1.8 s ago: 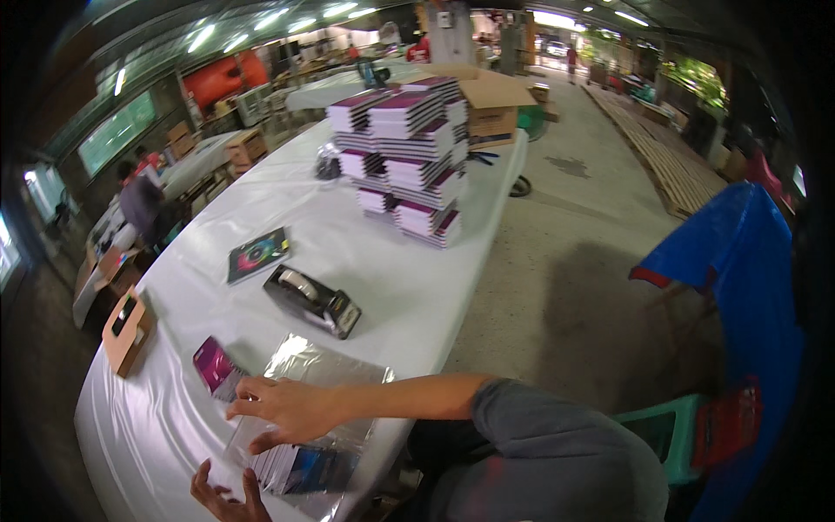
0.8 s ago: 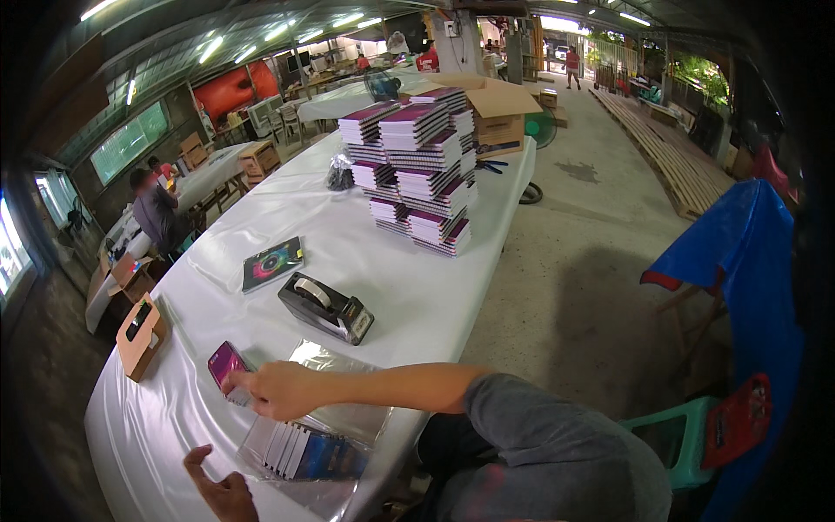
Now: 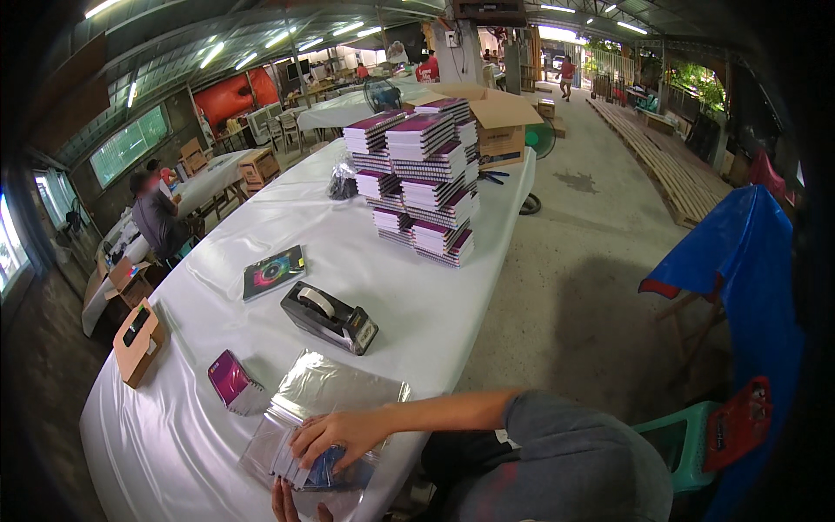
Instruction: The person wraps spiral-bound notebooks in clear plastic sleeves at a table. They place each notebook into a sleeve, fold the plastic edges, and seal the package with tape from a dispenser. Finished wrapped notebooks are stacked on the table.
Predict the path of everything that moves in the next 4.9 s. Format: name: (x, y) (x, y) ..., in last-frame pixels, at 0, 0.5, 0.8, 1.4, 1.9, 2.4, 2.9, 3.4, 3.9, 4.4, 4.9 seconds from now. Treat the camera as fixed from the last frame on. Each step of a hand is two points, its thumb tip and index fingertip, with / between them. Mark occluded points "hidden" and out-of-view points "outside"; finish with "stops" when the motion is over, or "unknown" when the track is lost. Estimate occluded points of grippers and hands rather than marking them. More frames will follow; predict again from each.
blue spiral notebooks in clear plastic sleeve: (321, 467) (319, 472) (318, 467) (315, 465) (322, 469) (327, 470) (325, 468) (327, 460) (285, 484) (305, 471) (311, 478)
left hand: (321, 504)/(282, 483) (317, 493)/(298, 459) (315, 499)/(298, 459) (319, 500)/(302, 459) (318, 497)/(302, 460) (318, 497)/(301, 458) (318, 500)/(301, 459) (318, 505)/(302, 465) (327, 506)/(314, 457) (327, 512)/(311, 460) (328, 494)/(306, 459)
right hand: (345, 474)/(307, 467) (360, 480)/(318, 484) (317, 447)/(290, 443) (261, 440)/(248, 428) (356, 315)/(365, 300) (340, 317)/(349, 322) (356, 319)/(356, 324) (343, 364)/(338, 363) (287, 434)/(242, 404) (311, 444)/(253, 407) (317, 459)/(305, 470)

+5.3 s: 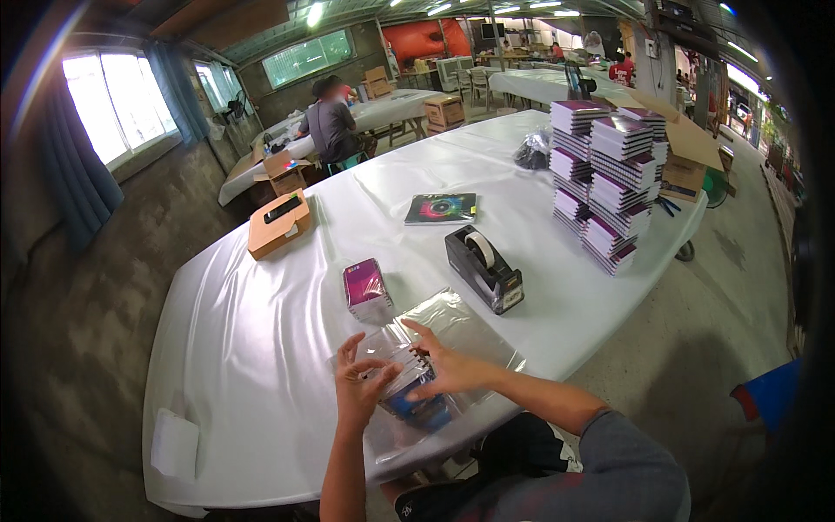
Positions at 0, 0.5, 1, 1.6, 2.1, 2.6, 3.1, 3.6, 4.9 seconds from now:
left hand: (398, 368)/(390, 362) (398, 384)/(351, 344) (394, 381)/(356, 346) (391, 378)/(356, 345) (388, 376)/(373, 351) (378, 361)/(377, 362) (374, 373)/(372, 365) (386, 398)/(367, 360) (392, 407)/(391, 381)
right hand: (410, 402)/(403, 326) (401, 375)/(383, 338) (376, 353)/(370, 352) (399, 356)/(383, 355) (367, 337)/(358, 318) (385, 373)/(388, 365) (387, 376)/(385, 365) (389, 378)/(388, 375) (500, 267)/(495, 278)

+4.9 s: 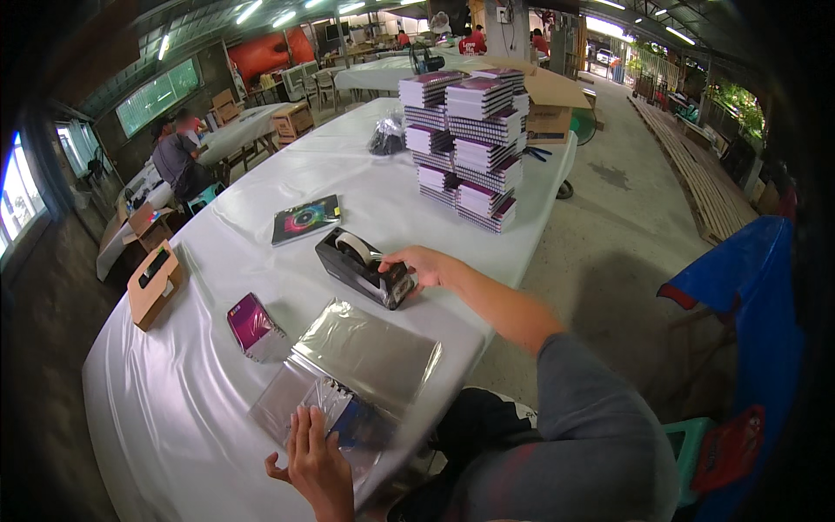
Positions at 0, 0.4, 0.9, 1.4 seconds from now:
blue spiral notebooks in clear plastic sleeve: (347, 418) (348, 417) (346, 418) (329, 420)
left hand: (330, 440)/(316, 415) (326, 436)/(314, 411) (333, 440)/(319, 415) (343, 430)/(286, 412)
right hand: (381, 259)/(380, 272) (413, 271)/(397, 269) (407, 287)/(409, 293) (317, 396)/(334, 425)

